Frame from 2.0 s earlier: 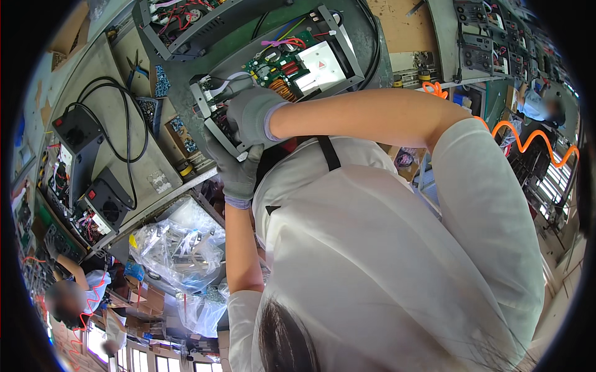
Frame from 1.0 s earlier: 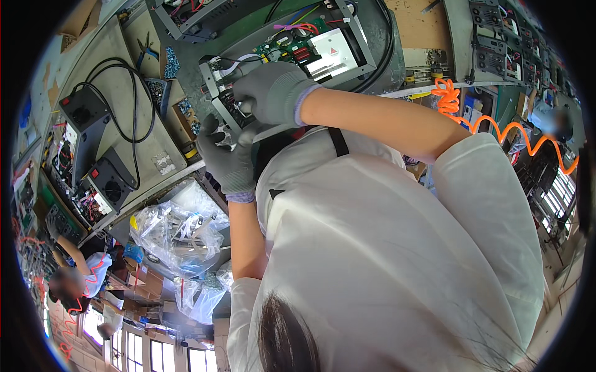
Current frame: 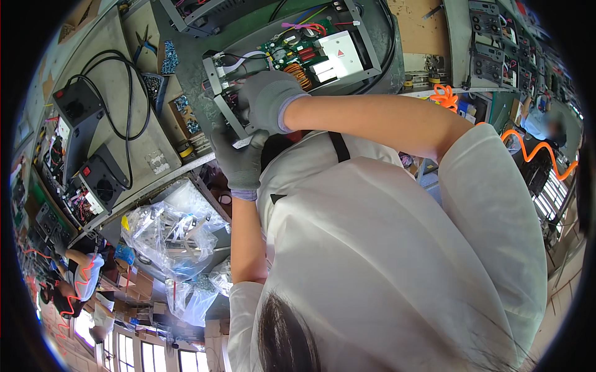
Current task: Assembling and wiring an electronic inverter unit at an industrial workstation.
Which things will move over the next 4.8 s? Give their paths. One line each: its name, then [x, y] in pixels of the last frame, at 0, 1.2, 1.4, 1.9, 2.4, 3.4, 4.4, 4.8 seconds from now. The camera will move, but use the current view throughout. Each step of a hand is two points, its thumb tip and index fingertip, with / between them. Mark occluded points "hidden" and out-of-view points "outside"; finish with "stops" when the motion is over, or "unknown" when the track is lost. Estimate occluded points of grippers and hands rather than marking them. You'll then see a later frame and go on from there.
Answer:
left hand: [270, 130]/[223, 115] [269, 131]/[223, 114] [270, 131]/[224, 115] [270, 131]/[225, 114] [271, 130]/[223, 116] [205, 127]/[200, 119] [164, 118]/[168, 118] [188, 93]/[199, 80]
right hand: [252, 113]/[254, 110] [254, 114]/[253, 107] [253, 116]/[252, 107] [256, 116]/[249, 111] [255, 118]/[253, 112] [252, 111]/[249, 103] [349, 38]/[356, 38] [393, 3]/[398, 7]

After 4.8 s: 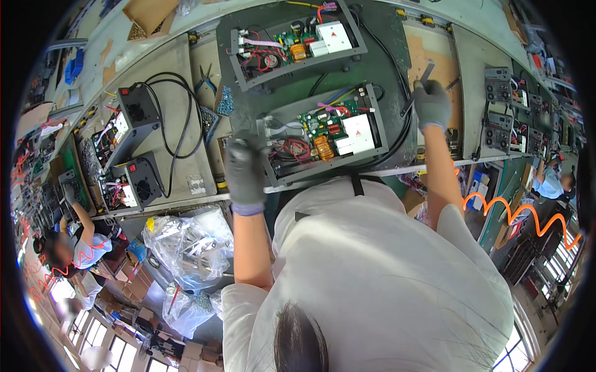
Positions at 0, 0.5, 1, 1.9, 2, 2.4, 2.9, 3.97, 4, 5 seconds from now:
flat metal support bar: [417, 89] [303, 116] [294, 113] [292, 115] [291, 97] hidden hidden hidden hidden hidden
left hand: [243, 143]/[251, 133] [297, 126]/[306, 122] [308, 151]/[298, 144] [329, 164]/[324, 143] [324, 161]/[320, 144] [259, 97]/[226, 85] [267, 94]/[231, 78] [268, 95]/[233, 79] [268, 95]/[233, 80] [226, 102]/[223, 93]
right hand: [409, 86]/[414, 88] [318, 128]/[308, 114] [312, 120]/[310, 105] [293, 94]/[278, 92] [294, 68]/[277, 78] [253, 67]/[258, 63] [257, 81]/[265, 77] [255, 78]/[263, 77] [254, 78]/[263, 77] [256, 75]/[263, 73]

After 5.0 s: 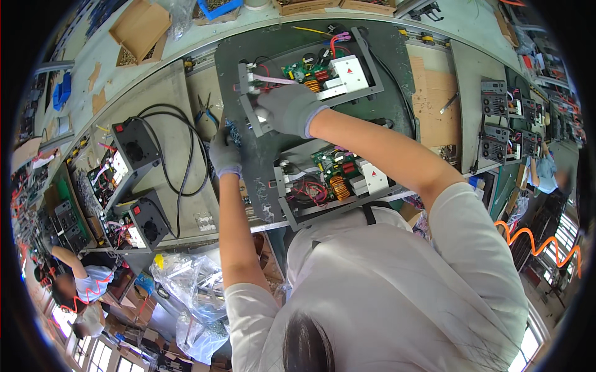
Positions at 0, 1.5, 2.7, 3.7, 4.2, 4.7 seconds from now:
red pneumatic screwdriver: hidden hidden [416, 203] [450, 209] [448, 198] [449, 202]
left hand: [230, 136]/[225, 125] [227, 120]/[227, 118] [235, 56]/[215, 62] [250, 67]/[242, 53] [254, 68]/[242, 56] [249, 60]/[240, 53]
right hand: [265, 113]/[272, 109] [409, 210]/[412, 203] [410, 200]/[416, 199] [458, 207]/[456, 196] [453, 195]/[452, 185] [456, 197]/[454, 188]

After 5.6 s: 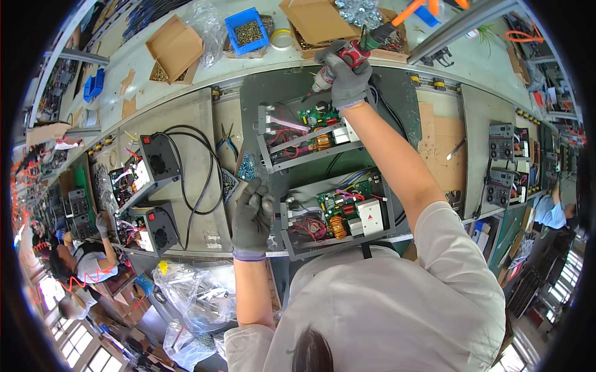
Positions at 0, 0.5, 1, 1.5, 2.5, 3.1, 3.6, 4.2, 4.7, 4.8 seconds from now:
red pneumatic screwdriver: [346, 59] [407, 94] [456, 209] [449, 250] [469, 249] [460, 238] [457, 234] [433, 245] [416, 266] [415, 267]
flat metal support bar: hidden hidden hidden hidden [351, 250] [351, 250] [344, 246] [343, 235] [338, 236] [338, 236]
left hand: [255, 196]/[257, 179] [288, 170]/[290, 160] [312, 213]/[319, 201] [321, 242]/[331, 228] [326, 235]/[318, 225] [315, 257]/[296, 244] [323, 247]/[310, 243] [325, 226]/[313, 227] stops
right hand: [326, 55]/[333, 52] [420, 79]/[408, 61] [484, 204]/[481, 175] [479, 247]/[483, 224] [492, 247]/[490, 229] [484, 235]/[482, 219] [478, 229]/[477, 214] [445, 242]/[450, 219] [399, 263]/[412, 246] [393, 263]/[405, 247]

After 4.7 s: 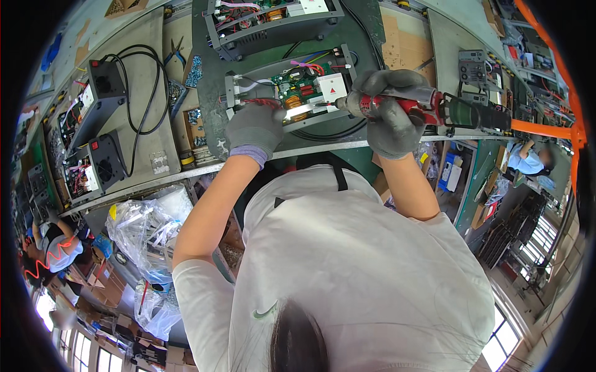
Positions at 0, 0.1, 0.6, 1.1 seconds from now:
red pneumatic screwdriver: [405, 105] [403, 106] [390, 111] [389, 110]
left hand: [280, 113]/[267, 121] [282, 112]/[268, 119] [282, 110]/[267, 117] [281, 113]/[289, 102]
right hand: [381, 104]/[393, 75] [373, 104]/[384, 76] [353, 113]/[356, 90] [347, 116]/[353, 94]

